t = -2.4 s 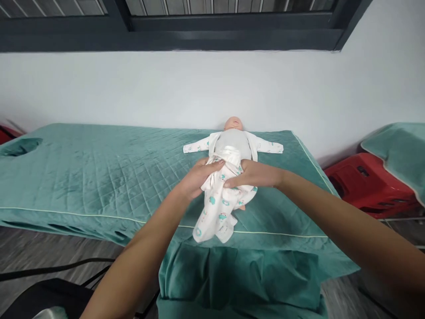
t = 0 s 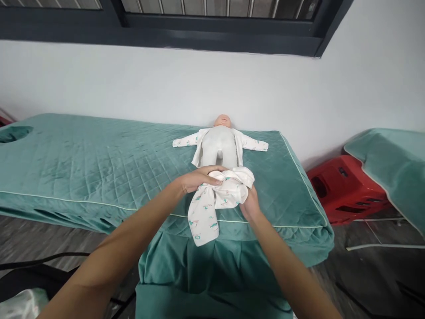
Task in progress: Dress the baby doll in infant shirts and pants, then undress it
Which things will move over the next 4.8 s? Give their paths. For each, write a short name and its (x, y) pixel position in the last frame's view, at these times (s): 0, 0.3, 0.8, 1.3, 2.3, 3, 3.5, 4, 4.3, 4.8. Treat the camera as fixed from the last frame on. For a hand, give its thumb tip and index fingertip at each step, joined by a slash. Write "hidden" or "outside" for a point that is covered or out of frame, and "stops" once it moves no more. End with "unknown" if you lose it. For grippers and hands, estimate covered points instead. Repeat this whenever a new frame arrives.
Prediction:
white patterned infant pants: (216, 197) (215, 185) (214, 176) (206, 176) (202, 171) (209, 171) (210, 177) (217, 186) (218, 193) (215, 193)
left hand: (223, 184)/(230, 173) (225, 167)/(225, 161) (219, 154)/(219, 150) (206, 156)/(205, 154) (201, 151)/(201, 152) (204, 161)/(208, 155) (202, 169)/(202, 168) (210, 192)/(208, 187) (209, 204)/(205, 204) (203, 203)/(200, 200)
right hand: (236, 183)/(237, 173) (233, 176)/(233, 170) (234, 161)/(233, 159) (224, 165)/(227, 155) (203, 162)/(204, 159) (210, 151)/(213, 153) (207, 167)/(209, 164) (214, 172)/(209, 171) (217, 176)/(213, 176) (217, 178)/(215, 179)

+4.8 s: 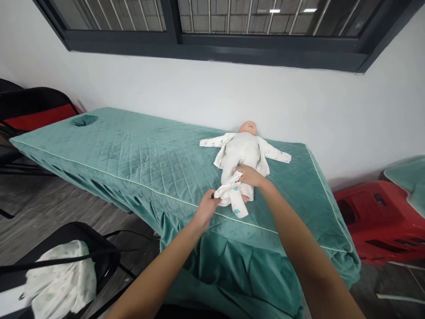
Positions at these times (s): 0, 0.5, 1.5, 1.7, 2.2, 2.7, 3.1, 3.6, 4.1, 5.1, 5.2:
white patterned infant pants: (234, 192) (232, 191) (231, 184) (232, 182) (230, 182) (228, 182) (229, 182) (230, 179) stops
left hand: (223, 199)/(220, 196) (221, 187)/(220, 183) (220, 170)/(220, 168) (222, 164)/(224, 164) (222, 162)/(223, 160) (220, 183)/(220, 188) (220, 180)/(219, 183) (219, 171)/(219, 170) (216, 170)/(218, 170) (225, 175)/(220, 175) (226, 178)/(220, 178)
right hand: (237, 179)/(235, 180) (240, 181)/(235, 180) (238, 175)/(240, 176) (238, 169)/(242, 172) (232, 177)/(241, 176) (231, 180)/(233, 180) (232, 178)/(236, 180) (234, 174)/(237, 176) (232, 170)/(236, 168) stops

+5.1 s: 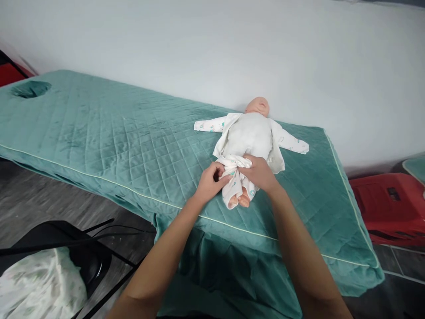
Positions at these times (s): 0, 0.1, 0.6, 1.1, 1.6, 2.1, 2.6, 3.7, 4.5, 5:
white patterned infant pants: (236, 177) (236, 177) (234, 177) (234, 179) (235, 178) (236, 176) (239, 174) (239, 173) (237, 169) (238, 167)
left hand: (230, 176)/(223, 175) (231, 179)/(223, 178) (225, 171)/(220, 176) (219, 175)/(216, 176) (220, 193)/(219, 178) (215, 180)/(217, 167) (229, 155)/(231, 154) (237, 161)/(237, 160) (239, 145)/(236, 146) (234, 141)/(231, 142)
right hand: (239, 167)/(244, 169) (240, 167)/(244, 169) (237, 170)/(238, 165) (235, 180)/(234, 177) (234, 176)/(232, 170) (237, 172)/(239, 168) (245, 161)/(242, 154) (248, 160)/(243, 158) (241, 165)/(238, 165) (256, 161)/(251, 154)

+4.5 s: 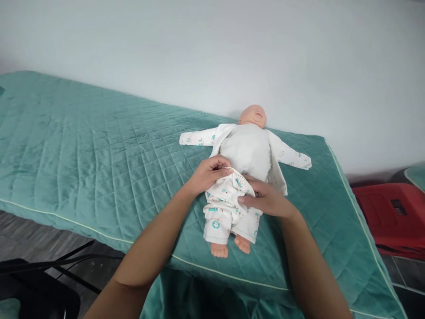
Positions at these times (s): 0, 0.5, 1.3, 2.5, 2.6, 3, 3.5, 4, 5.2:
white patterned infant pants: (232, 204) (233, 201) (233, 204) (239, 199) (240, 196) stops
left hand: (233, 171)/(229, 170) (226, 167)/(223, 166) (226, 168)/(222, 170) (218, 175)/(216, 173) (219, 170)/(215, 167) (219, 170)/(217, 166) (215, 175)/(220, 172) stops
right hand: (237, 201)/(232, 198) (255, 195)/(249, 183) (260, 196)/(257, 191) (273, 180)/(272, 180) (276, 175)/(276, 176) (270, 168)/(270, 168) (263, 182)/(266, 175) (272, 170)/(275, 170) (268, 165)/(271, 166)

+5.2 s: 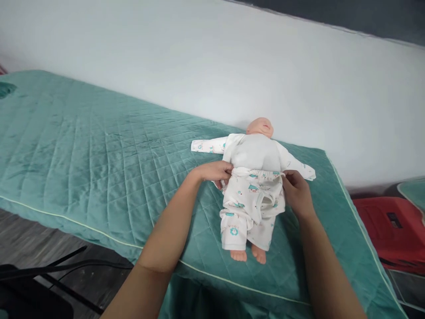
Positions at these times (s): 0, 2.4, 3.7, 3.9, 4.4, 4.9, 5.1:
white patterned infant pants: (251, 202) (248, 201) (248, 196) (248, 193) (250, 197) (247, 197) (246, 194)
right hand: (279, 175)/(281, 176) (274, 175)/(270, 170) (266, 158)/(271, 164) (265, 150)/(270, 156) (280, 158)/(281, 160) (275, 171)/(276, 169) (275, 171)/(274, 168)

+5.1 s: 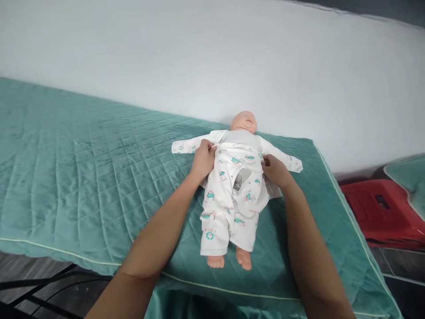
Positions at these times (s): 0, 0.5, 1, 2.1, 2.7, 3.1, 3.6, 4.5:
left hand: (215, 148)/(214, 149) (220, 158)/(220, 162) (221, 152)/(223, 152) (221, 166)/(221, 158) (219, 167)/(225, 161) (220, 167)/(224, 162) (218, 164)/(224, 163) (232, 157)/(233, 154)
right hand: (261, 166)/(260, 164) (261, 165)/(253, 162) (259, 161)/(257, 159) (260, 168)/(262, 167) (256, 167)/(252, 163) (257, 167)/(254, 164) (257, 167)/(256, 166) (255, 161)/(251, 157)

